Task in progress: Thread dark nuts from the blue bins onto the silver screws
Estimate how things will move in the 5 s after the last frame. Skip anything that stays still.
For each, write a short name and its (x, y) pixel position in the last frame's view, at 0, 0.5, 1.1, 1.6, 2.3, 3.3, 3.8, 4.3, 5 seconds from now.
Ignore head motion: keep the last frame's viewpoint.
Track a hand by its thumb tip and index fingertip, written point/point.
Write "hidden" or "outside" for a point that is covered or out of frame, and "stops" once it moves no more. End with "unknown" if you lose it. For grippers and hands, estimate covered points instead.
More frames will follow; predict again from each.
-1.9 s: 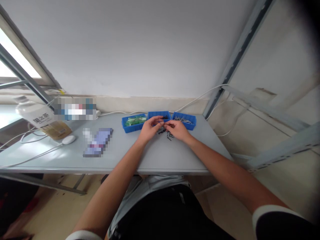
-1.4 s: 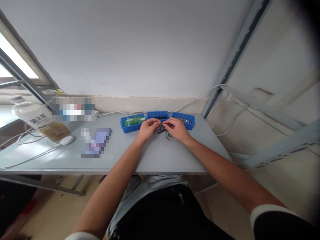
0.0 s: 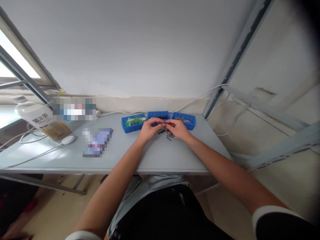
left hand: (164, 125)/(164, 124) (158, 121)/(156, 117) (158, 121)/(157, 117) (159, 122)/(158, 117) (163, 126)/(162, 123) stops
right hand: (164, 125)/(162, 124) (165, 117)/(164, 122) (165, 131)/(161, 130) (167, 127)/(163, 127) (165, 123)/(166, 121) (163, 128)/(164, 128) (163, 127)/(163, 128) (162, 127)/(162, 130) (161, 128)/(162, 131)

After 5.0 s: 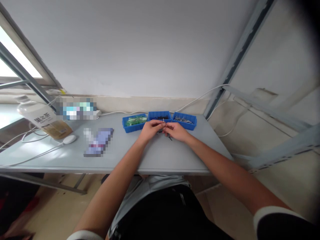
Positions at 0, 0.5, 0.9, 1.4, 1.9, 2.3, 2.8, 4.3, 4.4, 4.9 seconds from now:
right hand: (162, 128)/(162, 131) (164, 126)/(162, 127) (162, 128)/(162, 132) (166, 122)/(165, 121) (165, 125)/(163, 123) (166, 123)/(165, 122) (163, 126)/(163, 126) (165, 126)/(164, 124) (165, 125)/(164, 123) (164, 126)/(162, 122)

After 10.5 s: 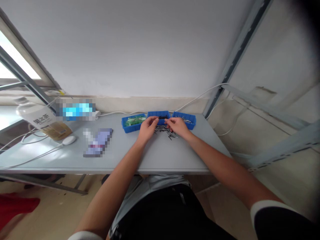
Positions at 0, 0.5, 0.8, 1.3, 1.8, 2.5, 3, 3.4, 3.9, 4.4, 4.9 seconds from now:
left hand: (158, 119)/(159, 118) (158, 120)/(159, 119) (159, 120)/(160, 120) (161, 122)/(162, 120) (162, 125)/(165, 123) stops
right hand: (165, 120)/(165, 124) (167, 130)/(162, 129) (167, 129)/(164, 128) (166, 124)/(165, 119) (165, 125)/(163, 121) (164, 126)/(164, 122) (162, 129)/(163, 128) (164, 127)/(163, 130) (163, 127)/(163, 130) (164, 127)/(163, 131) (164, 126)/(162, 127)

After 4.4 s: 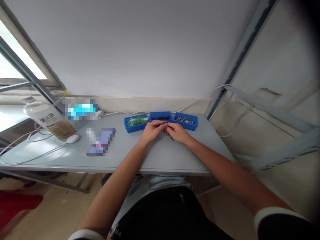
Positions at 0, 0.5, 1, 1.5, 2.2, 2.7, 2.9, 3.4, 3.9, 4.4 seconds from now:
left hand: (166, 125)/(166, 124) (166, 126)/(167, 124) (165, 124)/(166, 123) (166, 126)/(167, 123) (167, 126)/(166, 123) (162, 122)/(163, 122) (161, 121)/(161, 121) (161, 121)/(162, 122) (161, 121)/(162, 122) (165, 125)/(165, 123)
right hand: (165, 127)/(165, 132) (166, 126)/(163, 128) (166, 124)/(166, 129) (166, 125)/(163, 126) (166, 127)/(167, 132) (166, 119)/(165, 124) (165, 120)/(165, 124) (161, 135)/(157, 134) (165, 129)/(162, 129) (165, 127)/(167, 124)

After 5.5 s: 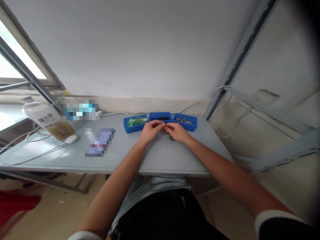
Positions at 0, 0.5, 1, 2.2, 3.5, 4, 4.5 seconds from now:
right hand: (164, 128)/(163, 131) (165, 127)/(162, 127) (163, 129)/(163, 133) (163, 129)/(163, 133) (168, 120)/(165, 123) (163, 135)/(161, 131) (165, 133)/(163, 133)

